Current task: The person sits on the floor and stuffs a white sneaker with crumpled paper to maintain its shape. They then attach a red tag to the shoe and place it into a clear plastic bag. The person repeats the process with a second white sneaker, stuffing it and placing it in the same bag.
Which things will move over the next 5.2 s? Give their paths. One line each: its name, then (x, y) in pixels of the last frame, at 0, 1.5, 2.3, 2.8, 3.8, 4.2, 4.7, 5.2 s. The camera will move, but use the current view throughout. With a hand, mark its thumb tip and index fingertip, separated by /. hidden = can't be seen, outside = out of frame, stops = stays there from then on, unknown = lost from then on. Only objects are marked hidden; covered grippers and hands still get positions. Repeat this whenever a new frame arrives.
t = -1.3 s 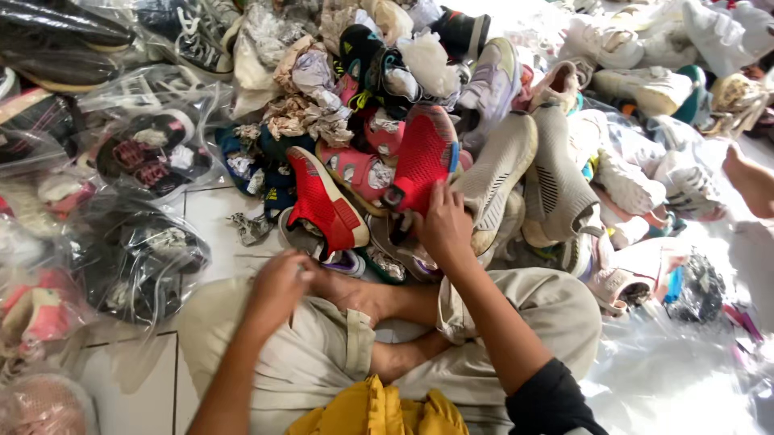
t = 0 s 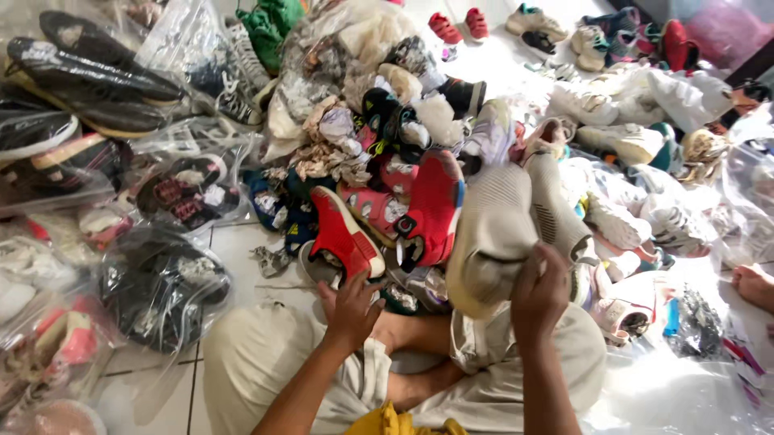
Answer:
off-white knit sneaker: (492, 239) (373, 274) (370, 271) (377, 281) stops
crumpled white printed paper: (347, 162) (347, 162) (409, 251) (404, 319) (398, 327) (405, 329) stops
left hand: (384, 299)/(382, 285) (401, 311)/(394, 290) (398, 312)/(391, 296) (386, 307)/(390, 299) (395, 315)/(397, 309) (394, 315)/(393, 308) (404, 315)/(403, 317) (398, 313)/(394, 311)
right hand: (538, 257)/(538, 246) (353, 187)/(361, 151) (432, 261)/(428, 223) (422, 329)/(421, 330) (396, 333)/(408, 321) (392, 357)/(418, 304) (403, 320)/(415, 308) (404, 334)/(417, 295)

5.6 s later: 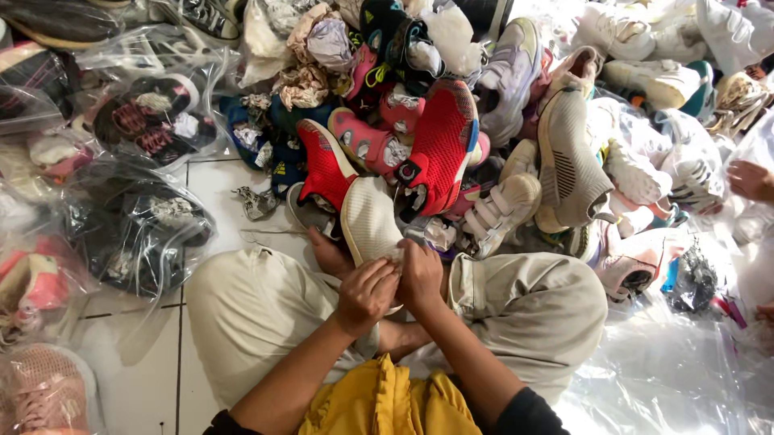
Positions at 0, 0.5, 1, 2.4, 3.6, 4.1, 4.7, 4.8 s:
off-white knit sneaker: (373, 227) (370, 229) (372, 224) (372, 229) (379, 244) (381, 243) (380, 236) (381, 236)
crumpled tan printed paper: (300, 86) (300, 86) (300, 86) (301, 91) (393, 304) (391, 313) (391, 299) (393, 299)
left hand: (402, 275)/(400, 272) (402, 277)/(397, 277) (396, 273)/(394, 262) (396, 281)/(389, 238) (393, 281)/(385, 234) (394, 280)/(386, 237) (388, 275)/(390, 242) (387, 275)/(390, 243)
right hand: (394, 262)/(399, 245) (396, 278)/(397, 244) (397, 288)/(399, 241) (325, 112)/(305, 93) (406, 318)/(405, 275) (412, 317)/(391, 289) (415, 294)/(405, 284) (413, 295)/(403, 281)

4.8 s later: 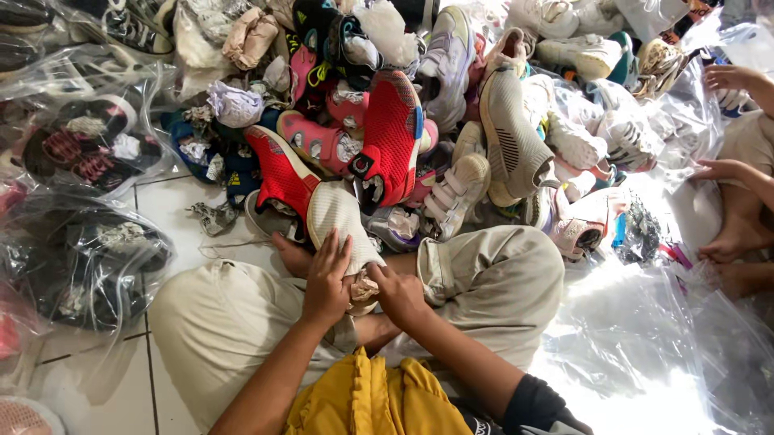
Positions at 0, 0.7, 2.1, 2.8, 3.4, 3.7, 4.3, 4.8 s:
crumpled tan printed paper: (363, 291) (367, 293) (373, 290) (373, 290) (375, 284) (371, 281) (374, 282) (382, 280)
left hand: (353, 268)/(351, 236) (357, 273)/(359, 243) (361, 271)/(358, 243) (364, 273)/(361, 243) (369, 276)/(361, 245) (375, 289)/(362, 244) (380, 294)/(363, 253) (366, 286)/(373, 260)
right hand: (383, 284)/(371, 273) (388, 278)/(383, 276) (372, 306)/(375, 275) (384, 288)/(392, 290) (377, 297)/(387, 280) (387, 304)/(386, 285) (393, 301)/(393, 295) (394, 303)/(397, 286)

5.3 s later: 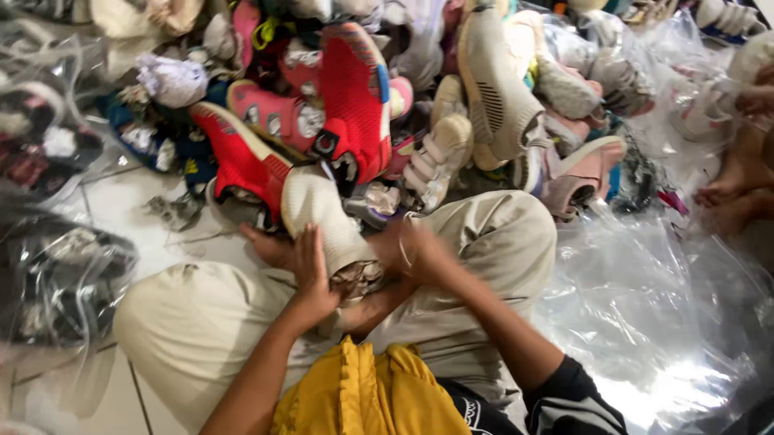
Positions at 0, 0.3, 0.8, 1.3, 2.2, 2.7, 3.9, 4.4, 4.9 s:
off-white knit sneaker: (327, 230) (324, 230) (324, 230) (336, 243) (357, 266) stops
off-white knit sneaker: (498, 91) (494, 90) (488, 131) (273, 213) (243, 182) (265, 177) (314, 174) (308, 165) (316, 170)
crumpled lavender-white paper: (173, 80) (173, 80) (173, 80) (173, 80) (159, 71) (201, 40) (393, 218) (356, 213) (344, 232)
left hand: (354, 284)/(319, 230) (350, 288)/(315, 225) (353, 286)/(317, 225) (255, 227)/(271, 215) (231, 199)/(223, 190) (252, 201)/(242, 181) (290, 237)/(279, 200) (338, 238)/(298, 197) (321, 237)/(309, 195)
right hand: (385, 256)/(385, 234) (500, 157)/(520, 139) (483, 213)/(494, 236) (292, 271)/(295, 271) (183, 102)/(172, 46) (218, 70)/(229, 39) (385, 244)/(389, 223) (368, 239)/(363, 208) (382, 235)/(359, 219)

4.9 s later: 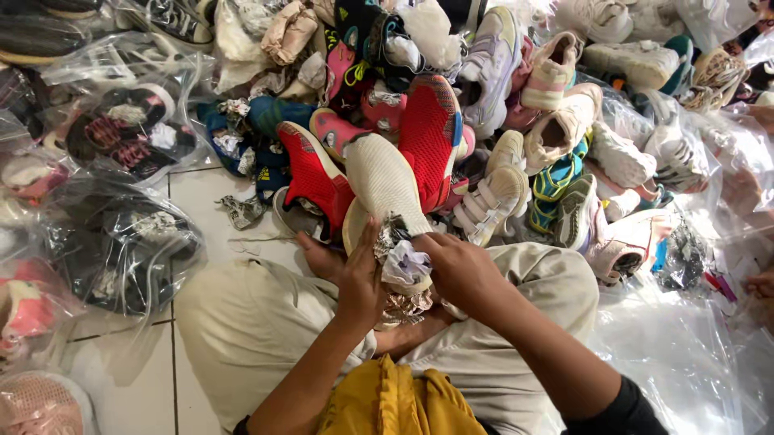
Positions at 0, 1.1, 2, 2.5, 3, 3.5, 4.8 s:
crumpled lavender-white paper: (403, 260) (419, 257) (408, 249) (403, 235) hidden hidden hidden
crumpled beige paper wad: (289, 33) (289, 33) (289, 33) (289, 33) (289, 33) (289, 33) (329, 51)
left hand: (379, 260)/(379, 220) (389, 263)/(399, 234) (395, 256)/(405, 237) (384, 249)/(377, 245) (397, 252)/(396, 253) (386, 251)/(380, 228) (398, 280)/(394, 241)
right hand: (435, 269)/(418, 250) (436, 275)/(423, 252) (407, 223)/(412, 226) (401, 252)/(407, 243) (403, 194)/(396, 182) (425, 231)/(391, 192) (333, 61)/(342, 18)

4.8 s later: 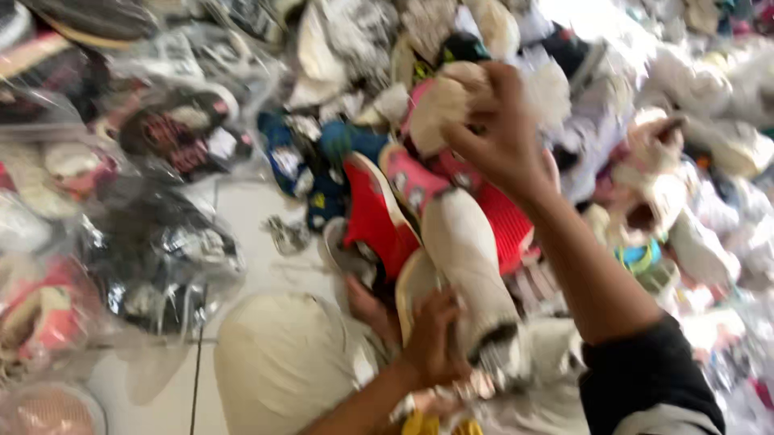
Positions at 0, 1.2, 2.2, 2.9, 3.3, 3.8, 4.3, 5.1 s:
off-white knit sneaker: (469, 272) (463, 267) (461, 279) (460, 283) (430, 262) (430, 268) (427, 264) (433, 279)
crumpled beige paper wad: (447, 109) (526, 360) (507, 355) (514, 352) (502, 368) (518, 360) (491, 310) (471, 301)
left hand: (471, 372)/(461, 313) (494, 368)/(462, 347) (525, 412)/(508, 362) (484, 347)/(479, 327) (464, 301)/(465, 309) (476, 293)/(470, 304) (470, 286)/(458, 292) (499, 349)/(483, 348)
right hand: (449, 121)/(472, 74) (521, 386)/(574, 353) (517, 390)/(513, 377) (516, 382)/(515, 363) (493, 395)/(496, 393) (518, 374)/(545, 335) (489, 316)/(498, 284) (470, 317)/(479, 306)

